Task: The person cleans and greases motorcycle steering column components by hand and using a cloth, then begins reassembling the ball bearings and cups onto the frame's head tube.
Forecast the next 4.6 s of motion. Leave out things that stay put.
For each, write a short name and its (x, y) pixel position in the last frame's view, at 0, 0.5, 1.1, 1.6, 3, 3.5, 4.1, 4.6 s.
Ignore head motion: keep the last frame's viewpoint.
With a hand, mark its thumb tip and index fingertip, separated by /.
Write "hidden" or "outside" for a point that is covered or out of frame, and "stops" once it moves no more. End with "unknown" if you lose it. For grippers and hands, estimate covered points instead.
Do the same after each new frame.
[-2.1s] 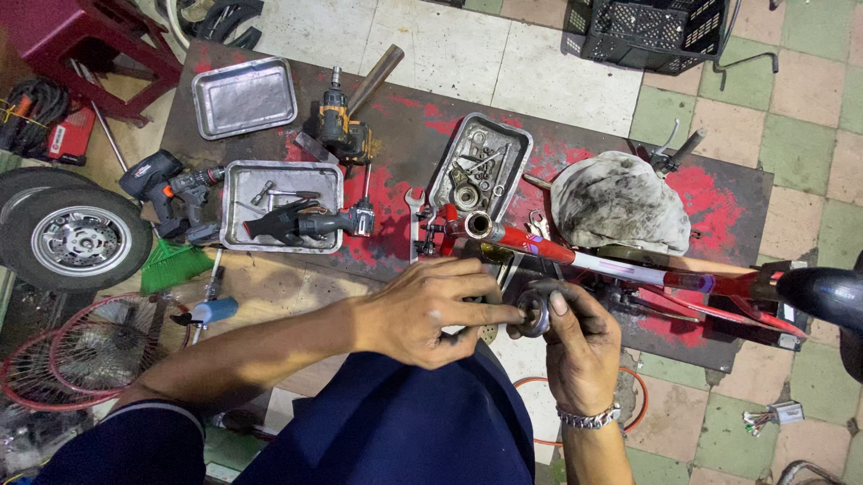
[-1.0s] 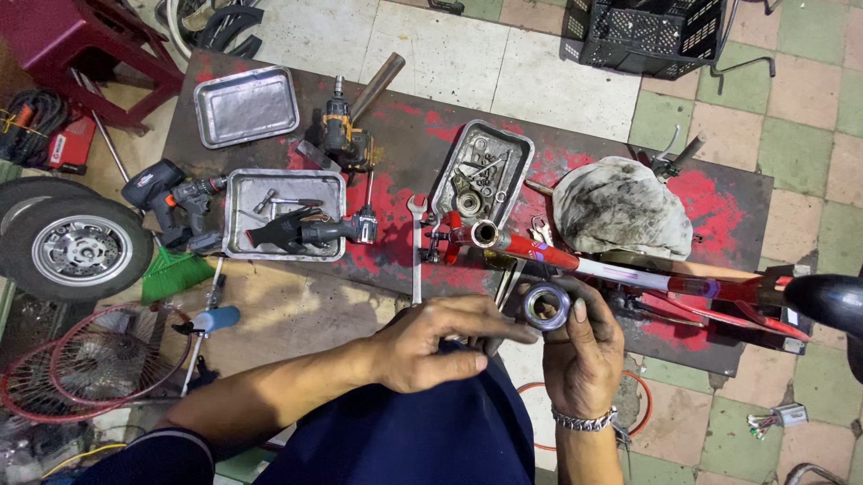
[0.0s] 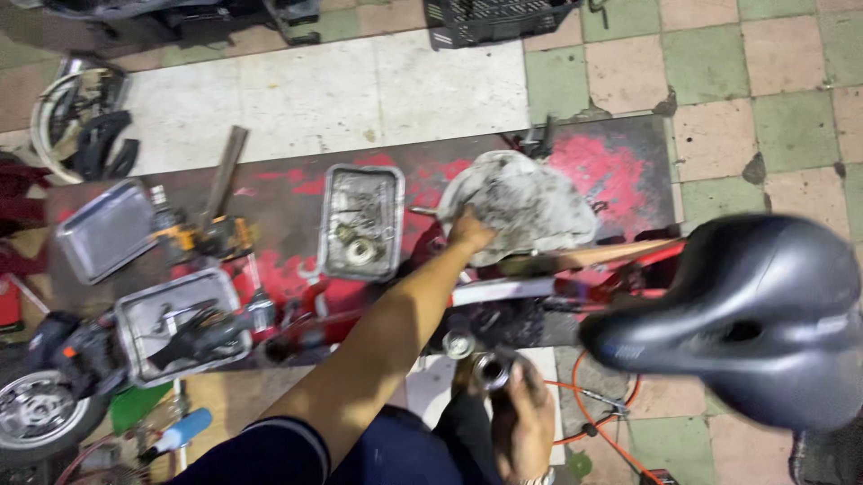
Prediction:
round steel bearing cup: (494, 369) (536, 322) (533, 288) (525, 252) (532, 250) (541, 244) stops
left hand: (497, 223)/(483, 218) (484, 220)/(468, 215) (500, 219)/(489, 199) (511, 243)/(488, 223) (507, 261)/(513, 249) (488, 236)/(481, 231) (507, 236)/(490, 229) (505, 237)/(480, 211)
right hand: (518, 373)/(505, 355) (560, 320)/(533, 311) (558, 287)/(530, 277) (540, 253)/(529, 244) (537, 242)/(535, 236) (557, 245)/(546, 235) (560, 250)/(542, 238) (561, 249)/(540, 239)

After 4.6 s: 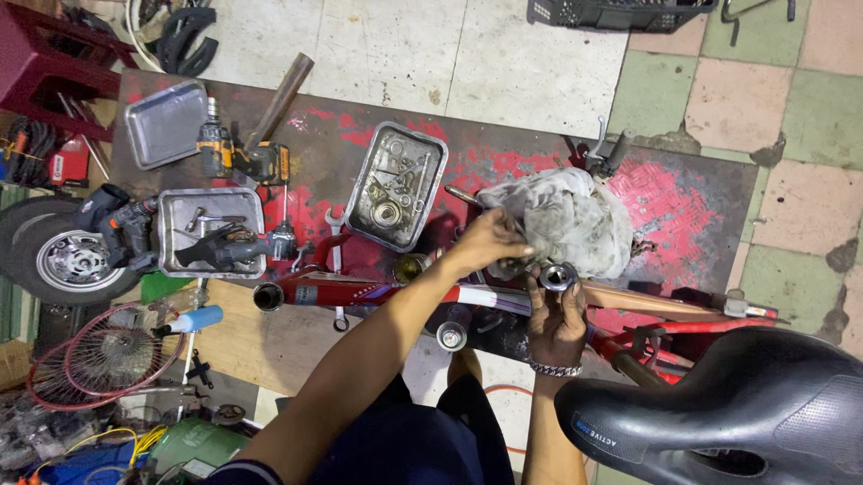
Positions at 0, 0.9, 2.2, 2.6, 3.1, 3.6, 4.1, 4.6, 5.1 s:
round steel bearing cup: (557, 276) (379, 334) (329, 303) (334, 299) (337, 299) (338, 299) (340, 298) (339, 301) (331, 306)
dirty white cloth: (556, 224) (566, 239) stops
left hand: (529, 252)/(515, 216) (380, 366)/(370, 315) (343, 320)/(323, 293) (353, 312)/(322, 288) (351, 317)/(330, 284) (353, 313)/(328, 283) (357, 311)/(330, 282) (335, 321)/(348, 288) (334, 320)/(338, 282)
right hand: (578, 287)/(562, 268) (411, 327)/(402, 301) (378, 321)/(394, 281) (379, 323)/(392, 280) (382, 324)/(396, 279) (384, 325)/(396, 279) (384, 325)/(397, 279) (385, 325)/(396, 280) (377, 324)/(389, 279)

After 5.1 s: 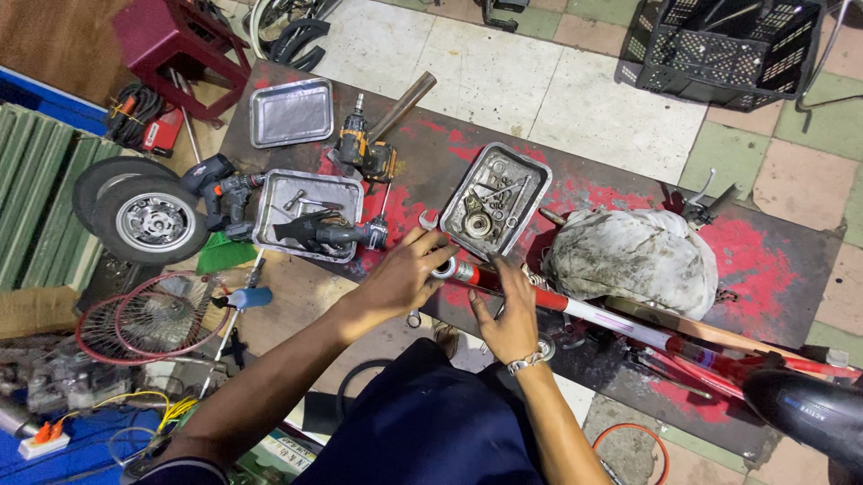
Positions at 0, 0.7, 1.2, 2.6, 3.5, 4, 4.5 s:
round steel bearing cup: (444, 267) (431, 268) (433, 277) (427, 280) (417, 280) (427, 280) (426, 280)
left hand: (442, 281)/(458, 245) (440, 294)/(441, 251) (439, 287)/(447, 262) (428, 291)/(439, 266) stops
right hand: (471, 295)/(494, 255) (417, 282)/(448, 257) (442, 288)/(434, 260) (421, 300)/(426, 263) (416, 304)/(415, 264) (409, 291)/(442, 273) (414, 298)/(435, 262)

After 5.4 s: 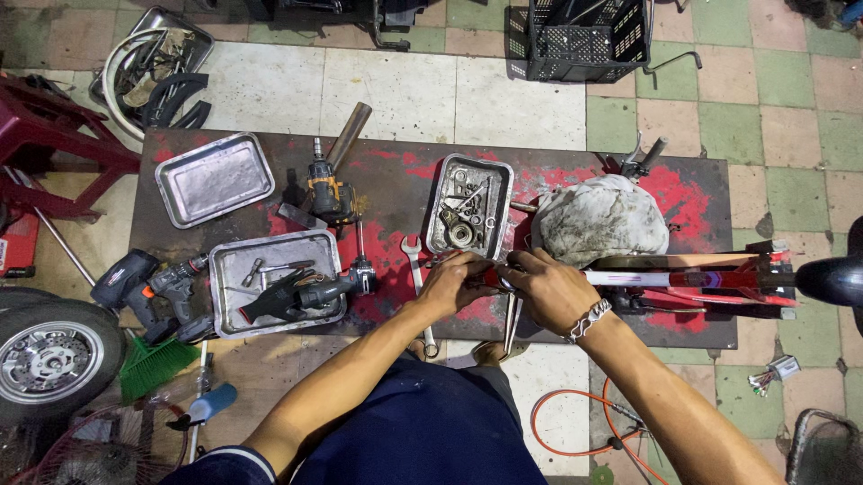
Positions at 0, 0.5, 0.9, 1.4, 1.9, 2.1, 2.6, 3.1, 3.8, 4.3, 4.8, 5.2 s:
round steel bearing cup: (508, 278) (509, 277) (510, 276) (510, 276) (523, 281) (522, 285) (493, 269) (510, 279) stops
left hand: (494, 292)/(494, 266) (492, 291)/(493, 268) (491, 293)/(493, 269) (452, 348)/(454, 317) (437, 318)/(438, 298) (445, 310)/(446, 292) (436, 343)/(440, 332) (490, 292)/(487, 272) (474, 309)/(485, 255) (464, 259)/(462, 273) stops
right hand: (523, 297)/(502, 270) (540, 301)/(495, 281) (540, 304)/(498, 280) (495, 287)/(519, 265) (530, 283)/(549, 248) (538, 297)/(558, 262) (493, 299)/(492, 257) (536, 295)/(510, 261) (503, 294)/(519, 264) (503, 301)/(516, 257) (493, 285)/(526, 277) (531, 298)/(519, 256)

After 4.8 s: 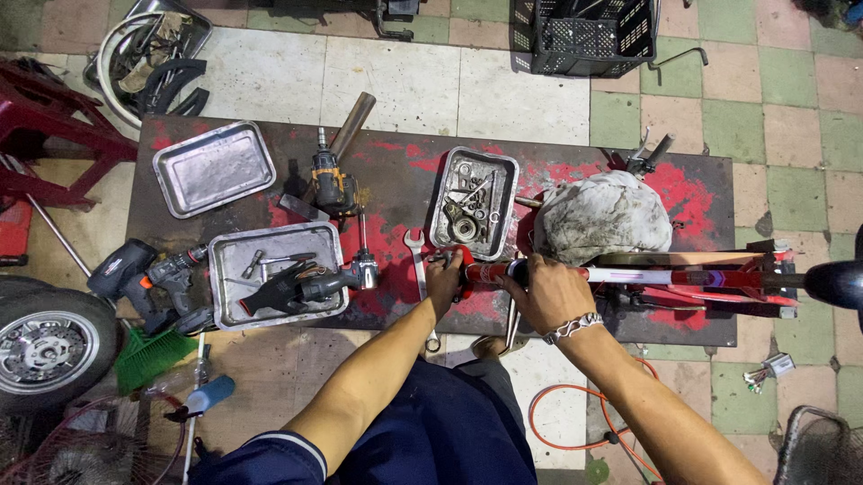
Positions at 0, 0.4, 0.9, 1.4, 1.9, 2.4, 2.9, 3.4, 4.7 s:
right hand: (504, 280)/(536, 273) (542, 294)/(531, 252) (528, 296)/(516, 258) (519, 295)/(525, 261) (511, 292)/(531, 261) (501, 280)/(547, 277) (528, 294)/(518, 259) (542, 294)/(512, 258) (515, 291)/(529, 254)

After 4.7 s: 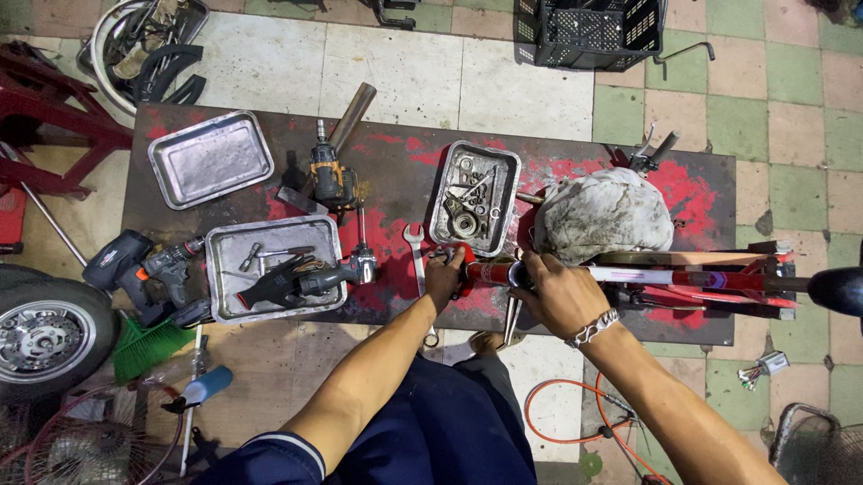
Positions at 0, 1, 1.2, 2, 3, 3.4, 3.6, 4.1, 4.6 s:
right hand: (514, 291)/(528, 253) (504, 280)/(547, 268) (517, 295)/(519, 248) (505, 276)/(541, 274) (514, 293)/(522, 255) (530, 294)/(514, 256) (527, 292)/(511, 258) (521, 292)/(519, 257) (505, 279)/(541, 271)

